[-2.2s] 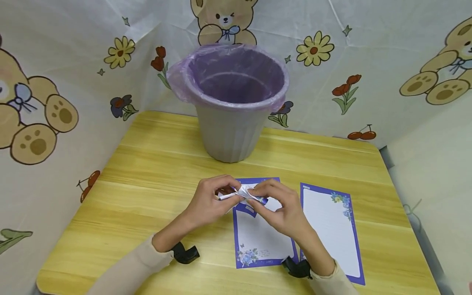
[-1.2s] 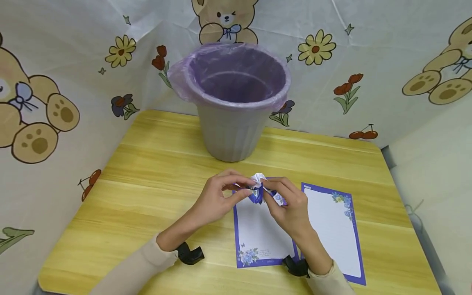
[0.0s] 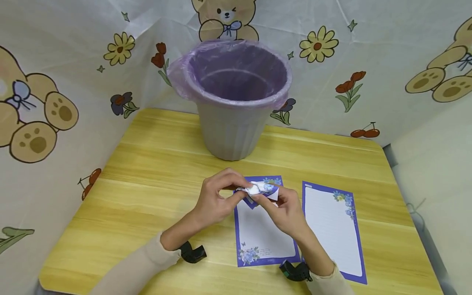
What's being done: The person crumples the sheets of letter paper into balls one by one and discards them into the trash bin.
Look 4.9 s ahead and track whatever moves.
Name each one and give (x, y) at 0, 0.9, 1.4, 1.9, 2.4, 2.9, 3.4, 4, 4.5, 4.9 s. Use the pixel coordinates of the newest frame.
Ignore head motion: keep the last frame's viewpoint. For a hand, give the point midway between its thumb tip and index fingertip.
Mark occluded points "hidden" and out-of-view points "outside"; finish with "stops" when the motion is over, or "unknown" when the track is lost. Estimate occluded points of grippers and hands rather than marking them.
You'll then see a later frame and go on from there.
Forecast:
purple-bordered floral letter paper: (257, 192) (258, 200) (256, 197) (252, 203) (251, 192) (251, 187) (253, 194) (252, 203) (259, 205) (252, 197)
left hand: (251, 190) (254, 195) (253, 195) (252, 203) (252, 192) (248, 181) (260, 200) (258, 211) (258, 214) (249, 207)
right hand: (257, 196) (263, 202) (266, 204) (262, 206) (261, 193) (261, 191) (259, 205) (261, 208) unknown

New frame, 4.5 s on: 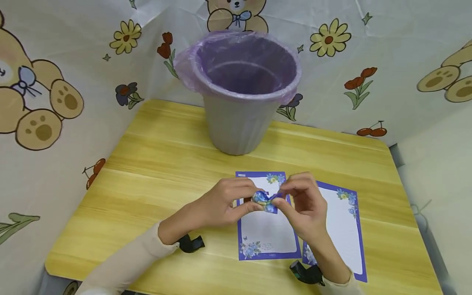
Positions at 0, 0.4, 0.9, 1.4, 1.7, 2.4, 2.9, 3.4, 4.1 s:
purple-bordered floral letter paper: (265, 201) (258, 193) (257, 197) (259, 195) (259, 192) (257, 190) (258, 190) (254, 191) (243, 184)
left hand: (263, 210) (254, 203) (258, 206) (263, 198) (261, 193) (256, 194) (260, 190) (255, 192) (243, 184)

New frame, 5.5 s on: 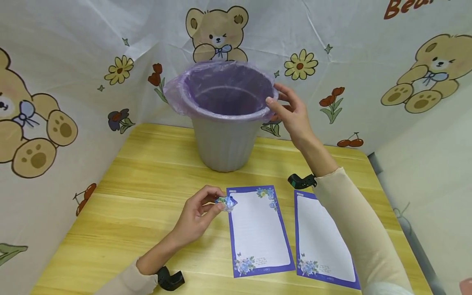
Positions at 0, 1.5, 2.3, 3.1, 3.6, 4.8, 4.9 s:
purple-bordered floral letter paper: (227, 202) (202, 135) (199, 87) (222, 82) (224, 86) hidden hidden
left hand: (226, 202) (200, 133) (197, 82) (225, 78) (229, 82) (179, 83) (181, 95)
right hand: (275, 92) (276, 92) (275, 92) (275, 92) (275, 92) (281, 98) (283, 103)

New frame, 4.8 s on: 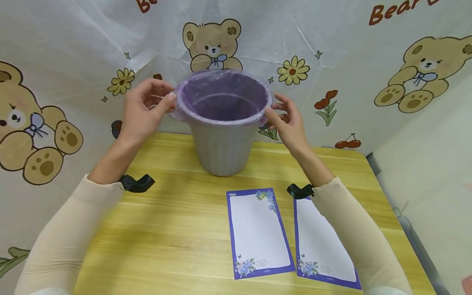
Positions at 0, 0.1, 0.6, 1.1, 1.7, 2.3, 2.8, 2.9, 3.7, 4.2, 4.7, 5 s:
purple-bordered floral letter paper: (258, 231) (258, 231) (258, 231) (258, 231) (256, 230) (250, 231) (250, 233) (250, 233) (267, 222) (263, 218) (264, 217) (261, 223)
left hand: (176, 92) (178, 102) (202, 153) (229, 189) (240, 226) (235, 227) (232, 227) (232, 226) (247, 217) (249, 214) (247, 218) (251, 221)
right hand: (274, 103) (276, 107) (279, 150) (278, 184) (272, 223) (267, 228) (266, 227) (266, 227) (275, 222) (263, 219) unknown

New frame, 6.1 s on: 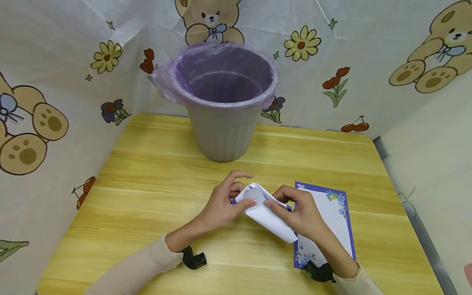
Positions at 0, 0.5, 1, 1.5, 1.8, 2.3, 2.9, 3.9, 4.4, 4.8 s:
purple-bordered floral letter paper: (263, 209) (258, 212) (253, 214) (258, 215) (261, 204) (255, 204) (253, 199) (262, 201) (254, 207) (250, 200)
left hand: (258, 194) (257, 198) (248, 201) (251, 201) (250, 193) (256, 203) (247, 192) (251, 195) (252, 206) (249, 194)
right hand: (272, 206) (265, 206) (264, 203) (262, 207) (265, 201) (266, 202) (260, 194) (266, 199) (261, 206) (265, 198)

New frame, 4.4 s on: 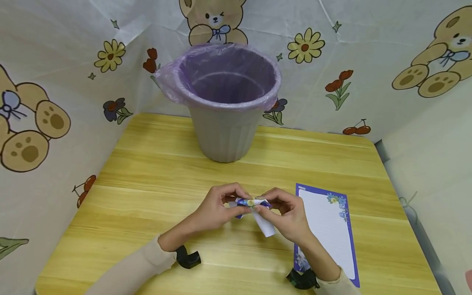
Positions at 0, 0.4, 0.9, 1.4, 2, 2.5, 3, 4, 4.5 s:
purple-bordered floral letter paper: (255, 208) (251, 201) (252, 202) (252, 199) (253, 193) (255, 200) (255, 202) (248, 218) (255, 209)
left hand: (253, 208) (250, 195) (253, 198) (255, 197) (255, 189) (254, 192) (252, 197) (252, 203) (254, 196)
right hand: (261, 207) (266, 200) (264, 202) (263, 203) (256, 204) (261, 203) (259, 206) (253, 215) (252, 217)

